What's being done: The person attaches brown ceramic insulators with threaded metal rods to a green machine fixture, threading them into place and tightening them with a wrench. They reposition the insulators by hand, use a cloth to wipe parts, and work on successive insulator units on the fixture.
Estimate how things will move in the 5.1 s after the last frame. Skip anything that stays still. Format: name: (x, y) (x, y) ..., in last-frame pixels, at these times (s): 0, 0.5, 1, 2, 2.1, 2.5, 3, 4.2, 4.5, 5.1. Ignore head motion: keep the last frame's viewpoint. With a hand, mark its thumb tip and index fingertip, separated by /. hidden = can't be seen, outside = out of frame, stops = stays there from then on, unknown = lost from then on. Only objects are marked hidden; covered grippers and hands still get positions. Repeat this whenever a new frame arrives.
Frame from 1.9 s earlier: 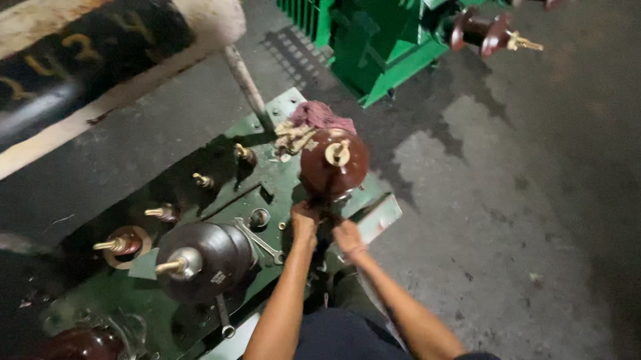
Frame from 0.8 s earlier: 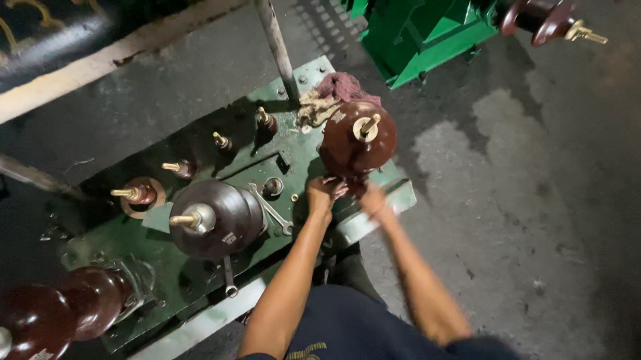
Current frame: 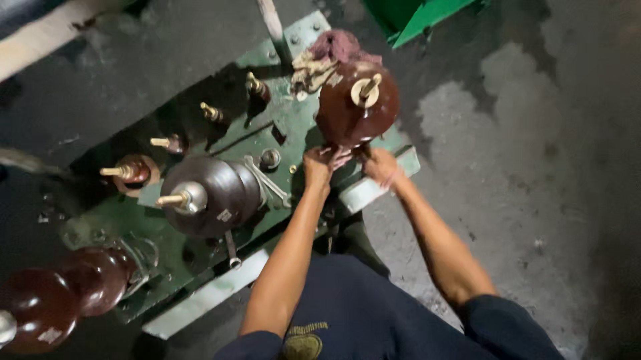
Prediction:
silver double open-ended wrench: (367, 160) (335, 181) (369, 152) (395, 236) (392, 234) (400, 244) stops
left hand: (341, 143)/(342, 142) (345, 142)/(347, 141) (346, 143)/(346, 141) (343, 152)/(341, 141) (356, 153)/(344, 150) (351, 154)/(349, 146) (360, 149)/(343, 141) (368, 176)/(363, 152) (365, 155)/(356, 154) (362, 162)/(360, 147)
right hand: (357, 158)/(356, 153) (339, 169)/(339, 168) (349, 147)/(350, 150) (381, 216)/(385, 230) (377, 215)/(384, 230) (383, 224)/(387, 238) (385, 223)/(393, 238) (381, 228)/(390, 240) stops

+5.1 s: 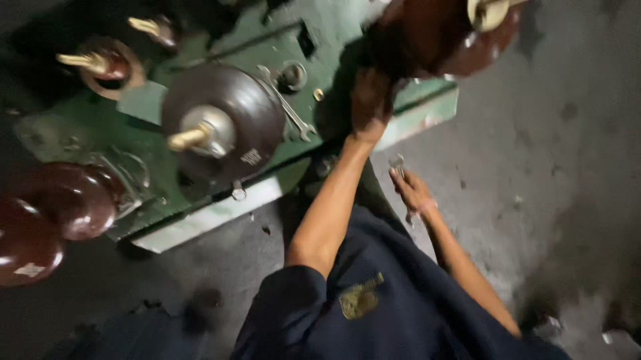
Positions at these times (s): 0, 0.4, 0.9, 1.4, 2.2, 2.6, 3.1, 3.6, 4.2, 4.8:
silver double open-ended wrench: (405, 188) (404, 182) (400, 183) (401, 171) (363, 112) (389, 97) (395, 94) (408, 173) (404, 176) (406, 181)
left hand: (393, 95)/(397, 75) (395, 85)/(389, 77) (394, 81)/(381, 75) (381, 85)/(384, 76) (366, 77)/(366, 68) (364, 79)/(364, 72) (372, 86)/(366, 80) (385, 86)/(389, 72) (378, 87)/(386, 72) (387, 90)/(392, 80)
right hand: (392, 171)/(396, 183) (389, 164)/(392, 176) (388, 163)/(389, 175) (391, 150)/(388, 165) (364, 98)/(370, 80) (369, 87)/(372, 88) (389, 92)/(389, 101) (406, 145)/(399, 166) (397, 149)/(393, 169) (398, 154)/(396, 175)

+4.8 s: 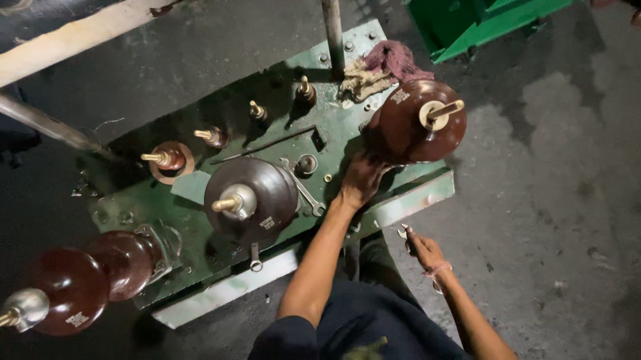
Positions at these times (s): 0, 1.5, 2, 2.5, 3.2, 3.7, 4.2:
silver double open-ended wrench: (421, 258) (417, 257) (419, 257) (418, 256) (414, 256) (408, 249) (408, 252)
left hand: (390, 173)/(393, 165) (396, 166)/(391, 164) (394, 169)/(382, 164) (394, 168)/(381, 169) (391, 167)/(380, 167) (387, 169)/(372, 165) (385, 164)/(372, 171)
right hand: (409, 230)/(410, 251) (407, 229)/(408, 250) (408, 230)/(407, 250) (406, 228)/(406, 249) (401, 228)/(404, 249) (397, 225)/(397, 245) (399, 224)/(397, 244)

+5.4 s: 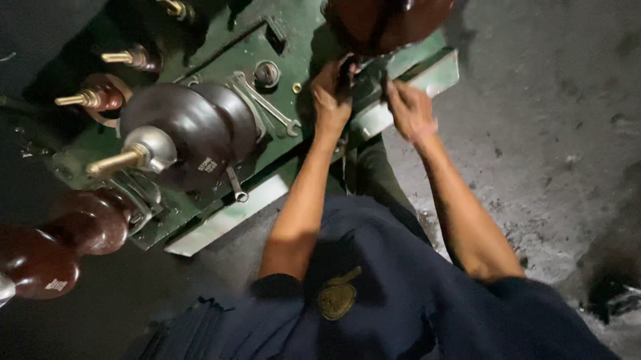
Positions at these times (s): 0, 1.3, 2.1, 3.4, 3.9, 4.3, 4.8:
silver double open-ended wrench: (391, 98) (384, 74) (388, 74) (413, 157) (414, 156) (411, 157) (409, 164)
left hand: (352, 63)/(352, 53) (355, 59)/(356, 59) (354, 59)/(355, 63) (390, 68)/(375, 61) (375, 79)/(367, 53) (378, 77)/(383, 59) (380, 76)/(382, 60)
right hand: (386, 85)/(385, 97) (366, 71)/(362, 70) (376, 81)/(375, 74) (399, 124)/(399, 141) (400, 123)/(399, 142) (397, 126)/(397, 145) (398, 130)/(395, 147)

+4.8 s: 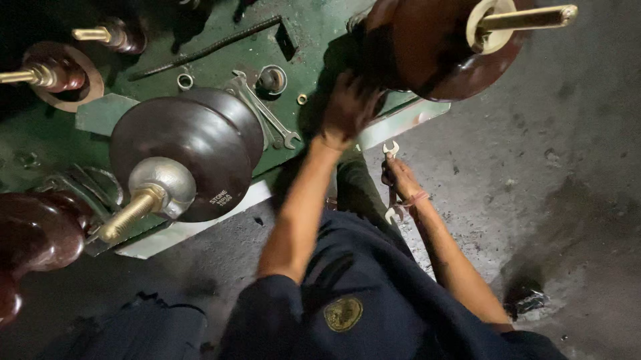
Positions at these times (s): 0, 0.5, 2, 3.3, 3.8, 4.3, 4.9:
silver double open-ended wrench: (392, 182) (386, 181) (379, 182) (387, 165) (395, 145) (389, 94) (391, 95)
left hand: (378, 94)/(383, 79) (389, 89)/(388, 71) (380, 90)/(358, 76) (378, 86)/(361, 83) (372, 94)/(372, 79) (350, 84)/(357, 72) (355, 78)/(357, 71)
right hand: (385, 148)/(379, 164) (374, 149)/(378, 166) (372, 148)/(369, 167) (377, 151)/(375, 164) (394, 138)/(390, 150) (389, 91)/(389, 97) (389, 89)/(388, 103)

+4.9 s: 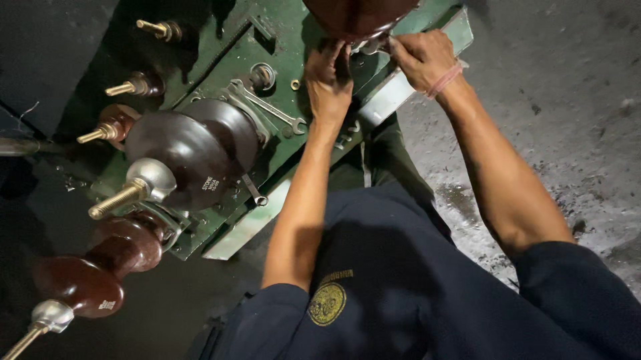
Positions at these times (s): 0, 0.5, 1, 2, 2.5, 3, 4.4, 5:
silver double open-ended wrench: (397, 49) (406, 91) (412, 123) (420, 113) (397, 40) (379, 70) (394, 43) (376, 71)
left hand: (345, 46)/(345, 38) (358, 57)/(343, 49) (380, 36)/(368, 25) (368, 59)/(352, 26) (350, 34)/(340, 30) (344, 28)/(336, 28) (358, 46)/(344, 30) (358, 45)/(351, 26)
right hand: (391, 44)/(397, 59) (343, 116)/(348, 94) (396, 102)/(396, 117) (413, 97)/(413, 108) (387, 41)/(387, 48) (373, 65)/(370, 58) (379, 44)/(384, 46) (373, 52)/(374, 41)

